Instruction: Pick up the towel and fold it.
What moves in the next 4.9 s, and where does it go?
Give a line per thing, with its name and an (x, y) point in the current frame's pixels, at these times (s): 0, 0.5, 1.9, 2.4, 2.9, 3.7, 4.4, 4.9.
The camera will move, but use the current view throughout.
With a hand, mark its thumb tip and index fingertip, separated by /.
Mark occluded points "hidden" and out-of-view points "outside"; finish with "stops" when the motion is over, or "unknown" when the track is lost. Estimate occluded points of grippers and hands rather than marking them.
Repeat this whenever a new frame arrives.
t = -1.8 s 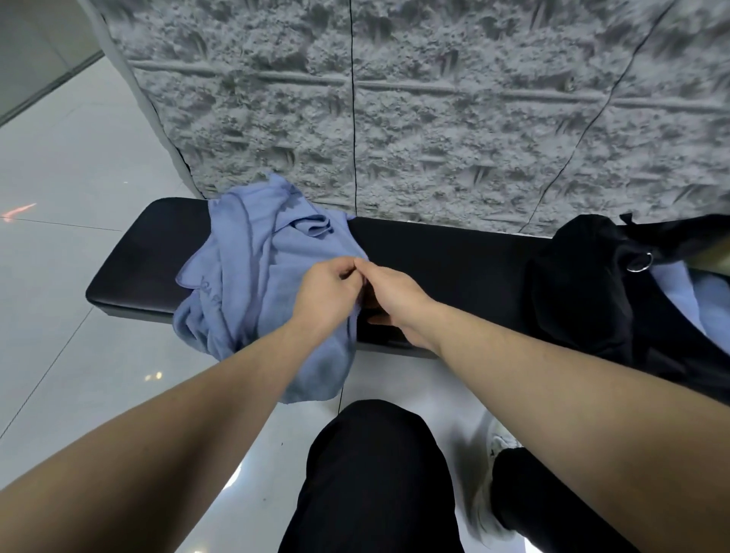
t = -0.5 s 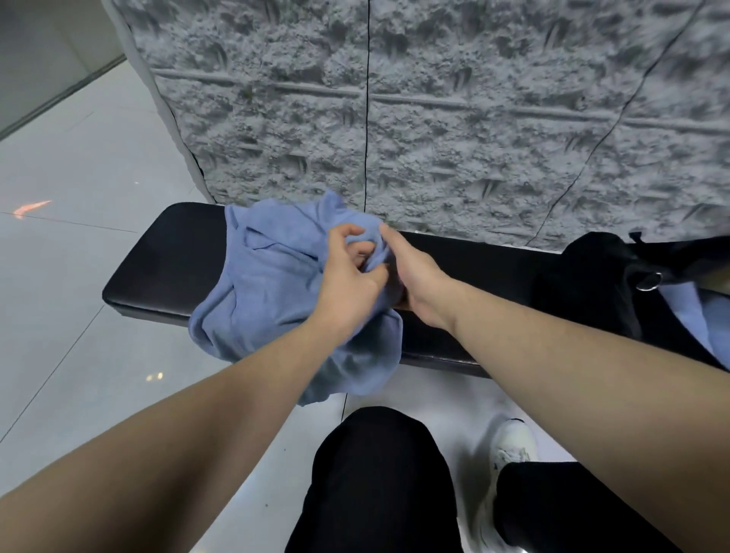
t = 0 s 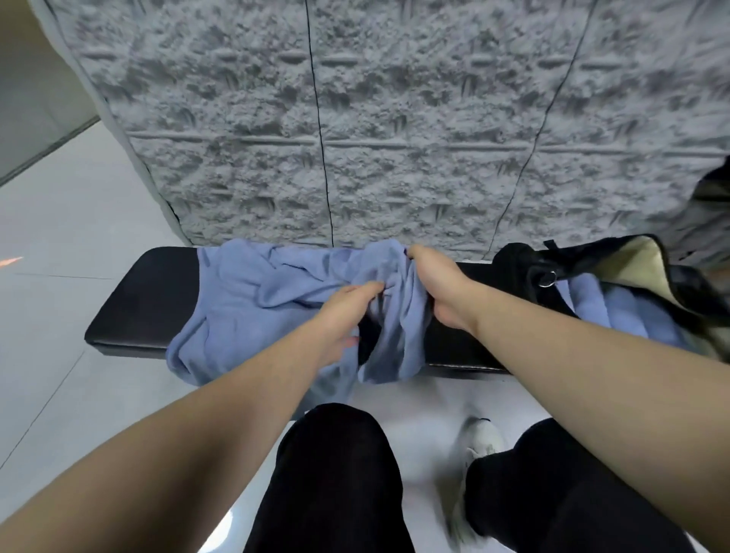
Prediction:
blue towel: (382, 294) (459, 314) (490, 315) (456, 314) (426, 348) (448, 260) (435, 289) (431, 304)
left hand: (385, 286)/(383, 299) (400, 247)/(401, 265) (483, 316)/(423, 302) (420, 270)/(419, 276) (398, 325)/(399, 314) (420, 254)/(436, 237) (378, 308)/(383, 299) (363, 311)/(360, 297)
right hand: (408, 255)/(396, 272) (475, 263)/(473, 279) (521, 238)/(568, 246) (493, 291)/(511, 277) (455, 339)/(452, 330) (466, 269)/(466, 250) (504, 314)/(500, 312) (501, 340)/(517, 337)

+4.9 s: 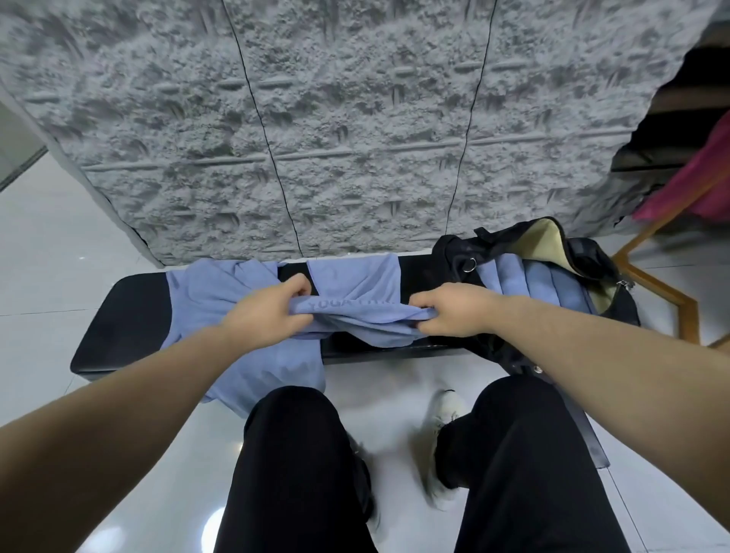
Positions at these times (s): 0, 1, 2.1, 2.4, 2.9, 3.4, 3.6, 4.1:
blue towel: (360, 301) (371, 325) (376, 339) (368, 329) (365, 319) stops
left hand: (306, 314)/(302, 303) (320, 366)/(303, 359) (325, 335)/(313, 322) (311, 296)/(304, 296) (311, 264)/(293, 280) (311, 267)/(310, 276) (305, 271)/(301, 279) (317, 274)/(310, 268)
right hand: (419, 323)/(430, 319) (437, 346)/(457, 336) (426, 302)/(436, 311) (430, 282)/(435, 294) (421, 300)/(421, 302) (414, 275)/(411, 276) (415, 268)/(412, 269) (392, 275)/(398, 270)

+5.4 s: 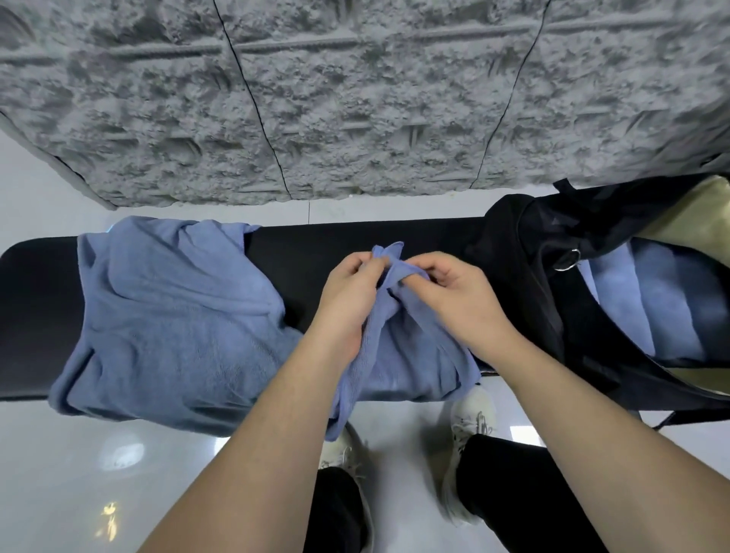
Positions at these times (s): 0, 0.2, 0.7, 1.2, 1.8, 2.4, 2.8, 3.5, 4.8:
blue towel: (401, 340) (405, 332) (409, 333) (411, 334) (394, 325) (380, 303) (363, 168) (367, 313) (372, 347)
left hand: (390, 260)/(397, 267) (396, 252)/(396, 261) (392, 254)/(398, 255) (396, 250)/(402, 247) (303, 261)/(319, 246) (203, 196)/(200, 214) (139, 37)/(97, 56) (231, 320)/(201, 347) (254, 310)/(249, 319)
right hand: (404, 277)/(396, 271) (423, 251)/(422, 250) (411, 255)/(416, 259) (414, 249)/(410, 245) (489, 224)/(485, 228) (536, 137)/(527, 158) outside/(623, 6) (524, 262)/(527, 275) (517, 320)/(516, 323)

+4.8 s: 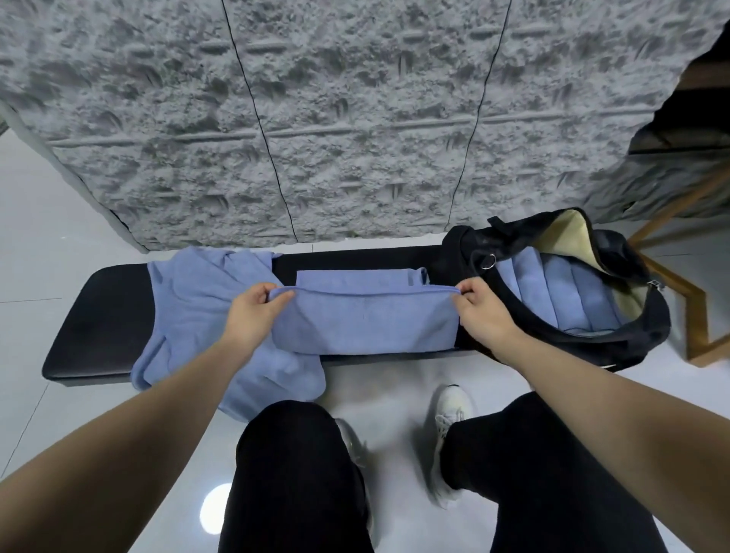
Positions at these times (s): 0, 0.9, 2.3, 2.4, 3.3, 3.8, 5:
blue towel: (365, 315) (368, 302) (343, 295) stops
left hand: (292, 292)/(288, 299) (306, 269)/(306, 272) (395, 279)/(392, 284) (400, 272)/(398, 286) (390, 271)/(399, 270) (399, 266)/(391, 278) (402, 269)/(405, 273)
right hand: (454, 296)/(453, 297) (440, 264)/(437, 263) (414, 287)/(398, 286) (408, 295)/(391, 286) (405, 271)/(405, 267) (412, 261)/(421, 255) (404, 270)/(403, 260)

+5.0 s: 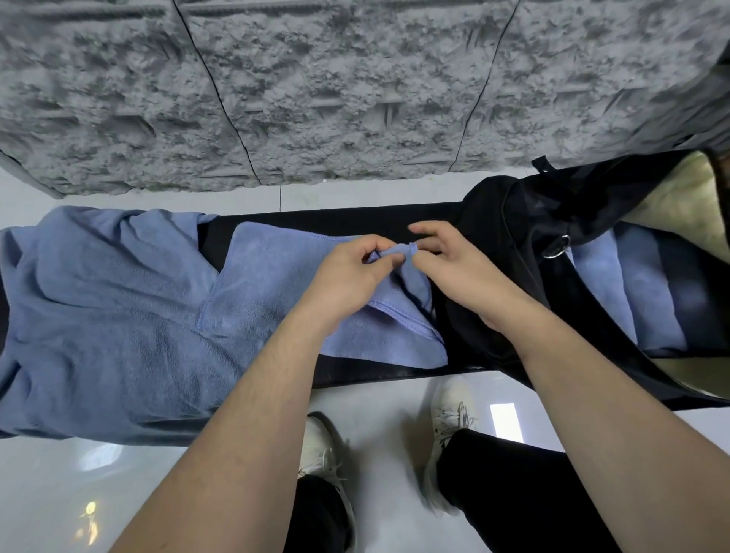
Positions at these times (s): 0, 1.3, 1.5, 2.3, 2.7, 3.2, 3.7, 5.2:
blue towel: (310, 291) (315, 293) (319, 296) (347, 303) (339, 307) (337, 299) (333, 295) (352, 304)
left hand: (402, 252)/(407, 258) (401, 249)/(396, 252) (396, 257)/(393, 230) (401, 257)/(407, 239) (366, 275)/(376, 262) (312, 320)/(314, 302) (250, 301)/(260, 284) (310, 336)/(310, 317)
right hand: (406, 253)/(404, 233) (436, 240)/(423, 227) (444, 246)/(447, 229) (450, 310)/(447, 306) (417, 311)/(403, 299) (424, 288)/(410, 262) (392, 274)/(406, 247) (427, 356)/(435, 329)

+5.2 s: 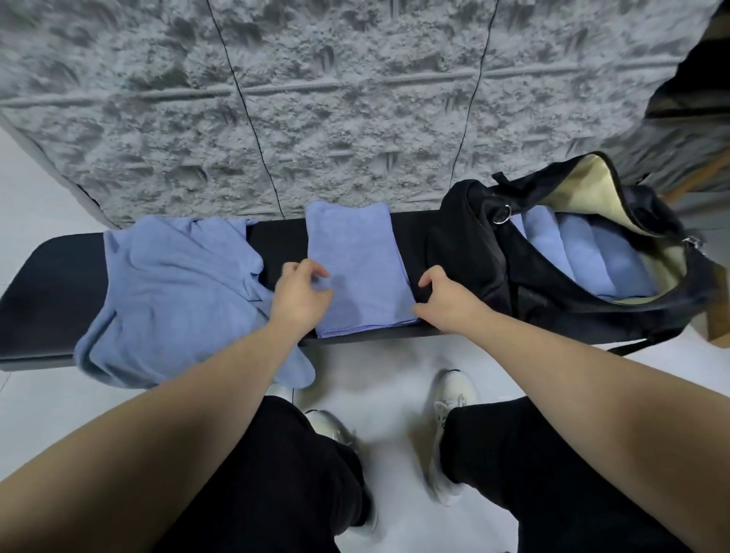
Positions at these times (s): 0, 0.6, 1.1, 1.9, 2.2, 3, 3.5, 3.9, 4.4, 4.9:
left hand: (328, 294)/(328, 279) (342, 333)/(354, 315) (333, 325)/(342, 326) (328, 311)/(338, 316) (328, 309)/(340, 312) (339, 321)/(342, 321) (332, 307)/(343, 309) (331, 300)/(344, 306) (336, 321)/(343, 308) (342, 314)/(345, 305)
right hand: (417, 307)/(422, 287) (397, 324)/(391, 310) (399, 324)/(392, 324) (408, 320)/(389, 317) (422, 339)/(403, 333) (406, 316)/(393, 320) (399, 302)/(391, 304) (408, 302)/(392, 305) (419, 326)/(399, 312) (407, 307)/(388, 294)

